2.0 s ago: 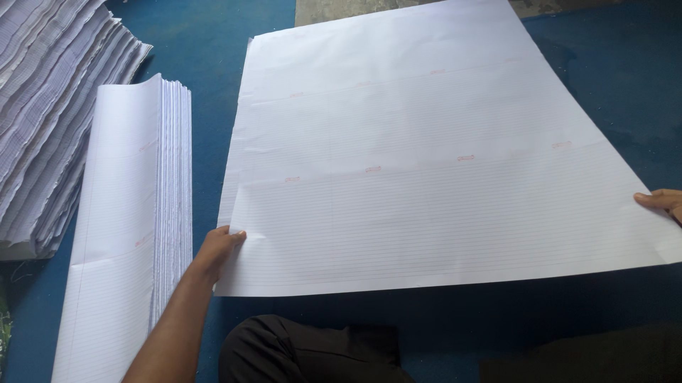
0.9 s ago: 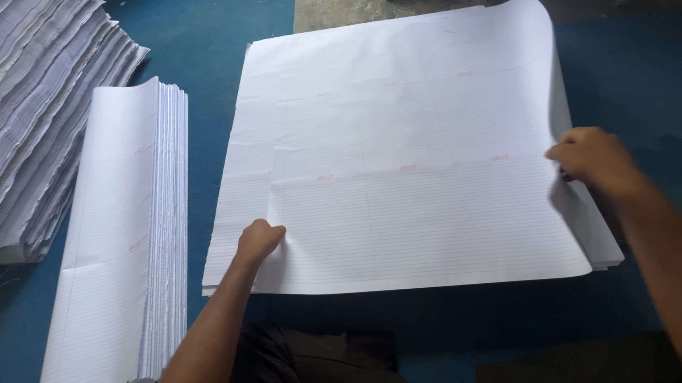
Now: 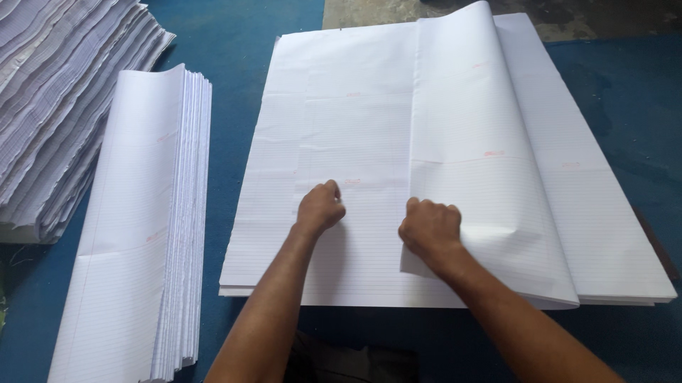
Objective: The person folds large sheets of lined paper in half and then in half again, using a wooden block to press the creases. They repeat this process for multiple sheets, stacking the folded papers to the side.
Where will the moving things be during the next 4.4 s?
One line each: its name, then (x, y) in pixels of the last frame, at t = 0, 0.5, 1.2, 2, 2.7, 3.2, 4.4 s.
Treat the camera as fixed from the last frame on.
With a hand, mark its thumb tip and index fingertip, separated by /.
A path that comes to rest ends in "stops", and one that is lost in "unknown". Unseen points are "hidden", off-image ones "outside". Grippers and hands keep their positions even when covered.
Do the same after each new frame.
large lined paper sheets: (469, 170) (436, 171) (404, 170) (388, 168) stops
left hand: (334, 207)/(336, 198) (365, 183)/(358, 191) (334, 186)/(324, 185) (304, 183)/(294, 182) (302, 184)/(295, 184) (299, 186)/(290, 183) (299, 173)/(293, 175)
right hand: (416, 216)/(417, 224) (364, 235)/(364, 241) (411, 196)/(424, 178) (429, 182)/(453, 149) (426, 187)/(451, 152) (443, 161)/(453, 149) (440, 139)/(457, 123)

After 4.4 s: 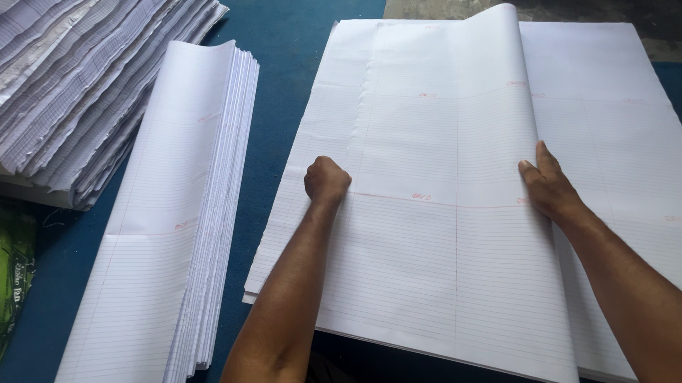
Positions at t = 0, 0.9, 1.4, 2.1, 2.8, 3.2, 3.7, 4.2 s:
large lined paper sheets: (448, 186) (447, 190) (445, 191) (441, 191) (434, 186) (433, 183) (435, 184) (432, 189)
left hand: (346, 178)/(340, 179) (343, 174)/(337, 175) (365, 174)/(360, 174) (396, 187)/(384, 158) (401, 186)/(386, 151) (408, 193)/(386, 151) (409, 194)/(387, 152) (413, 186)/(387, 140)
right hand: (522, 163)/(544, 145) (510, 173)/(529, 141) (502, 173)/(510, 149) (531, 171)/(531, 156) (680, 224)/(676, 217) outside outside outside

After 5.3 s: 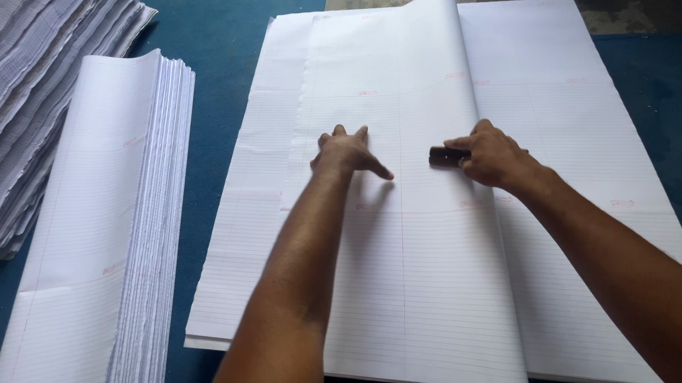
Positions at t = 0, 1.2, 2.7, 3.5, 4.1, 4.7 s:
large lined paper sheets: (394, 194) (395, 183) (390, 156) (386, 136) (386, 125) (386, 127)
flat dark wooden block: (474, 157) (480, 125) (470, 73) (462, 43) (463, 28) (465, 35)
left hand: (388, 182)/(361, 130) (391, 182)/(363, 125) (385, 188)/(376, 133) stops
right hand: (467, 165)/(448, 145) (469, 134)/(462, 116) (461, 80)/(458, 65) (453, 51)/(454, 37) (453, 33)/(459, 21) (456, 41)/(461, 25)

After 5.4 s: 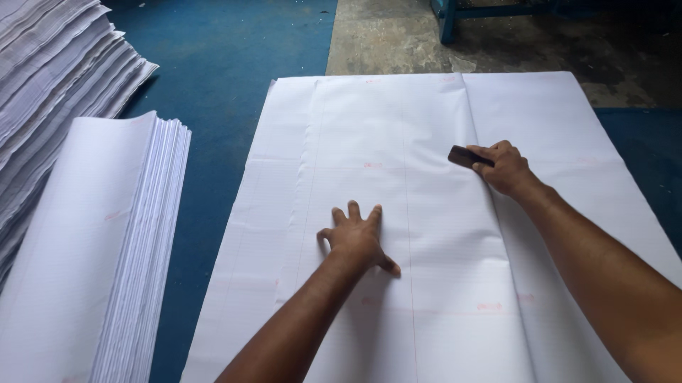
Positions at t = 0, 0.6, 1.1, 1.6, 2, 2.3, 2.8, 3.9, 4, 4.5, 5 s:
large lined paper sheets: (400, 245) (399, 261) (397, 269) (393, 265) (393, 266) (396, 267) (397, 264) (403, 265) stops
flat dark wooden block: (484, 164) (497, 211) (504, 239) (503, 258) (506, 237) (506, 240) (516, 278) (532, 338) (533, 338) (537, 349) outside
left hand: (400, 280)/(378, 208) (398, 272)/(374, 206) (396, 266)/(362, 223) (394, 261)/(357, 231) (396, 262)/(356, 231) (397, 263)/(356, 234) (399, 265)/(358, 233) (378, 294)/(358, 262) (372, 321)/(354, 270) (366, 345)/(349, 271) (365, 342)/(348, 269)
right hand: (473, 167)/(468, 149) (487, 214)/(479, 195) (487, 243)/(478, 219) (489, 262)/(479, 239) (489, 244)/(485, 222) (489, 245)/(482, 222) (499, 289)/(488, 263) (518, 345)/(501, 314) (517, 346)/(502, 315) (519, 356)/(505, 323) outside/(514, 369)

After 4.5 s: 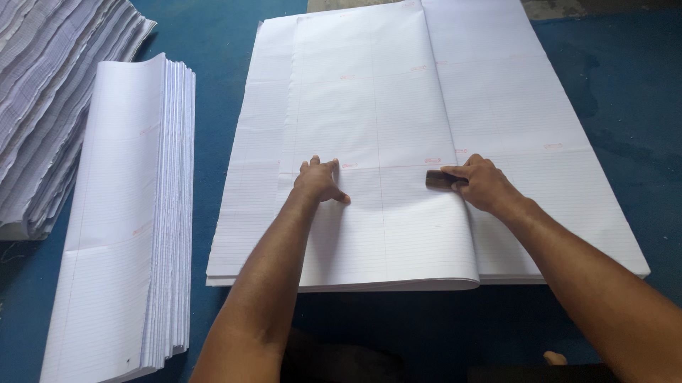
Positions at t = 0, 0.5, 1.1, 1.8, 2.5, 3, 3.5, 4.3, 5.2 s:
flat dark wooden block: (464, 183) (469, 206) (478, 240) (493, 268) (507, 225) (531, 216) (531, 216) (561, 216) (552, 211)
left hand: (349, 203)/(334, 159) (349, 204)/(334, 159) (350, 201)/(334, 160) (350, 203)/(335, 161) (347, 203)/(332, 159) (348, 206)/(334, 164) (350, 205)/(335, 162) (310, 163)/(298, 158) (290, 163)/(288, 159)
right hand: (452, 188)/(444, 173) (458, 212)/(448, 196) (470, 254)/(452, 238) (490, 277)/(460, 275) (499, 226)/(497, 210) (514, 209)/(519, 197) (517, 207)/(523, 197) (551, 204)/(565, 194) (449, 146)/(459, 140)

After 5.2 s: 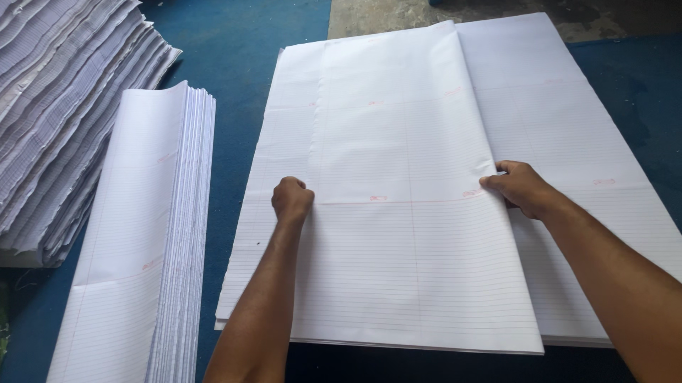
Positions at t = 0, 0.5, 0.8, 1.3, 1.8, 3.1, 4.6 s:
large lined paper sheets: (405, 186) (439, 187) (417, 185) (408, 186) (406, 185) (394, 184) (390, 185)
left hand: (307, 196)/(304, 191) (346, 196)/(341, 188) (339, 197)/(342, 196) (342, 196)/(341, 196) (341, 197)/(342, 191) (352, 185)/(342, 186) (351, 186)/(345, 187)
right hand: (482, 180)/(491, 172) (513, 160)/(516, 149) (458, 156)/(474, 136) (422, 176)/(420, 160) (426, 181)/(435, 156) (403, 183)/(415, 154) (403, 185)/(418, 157)

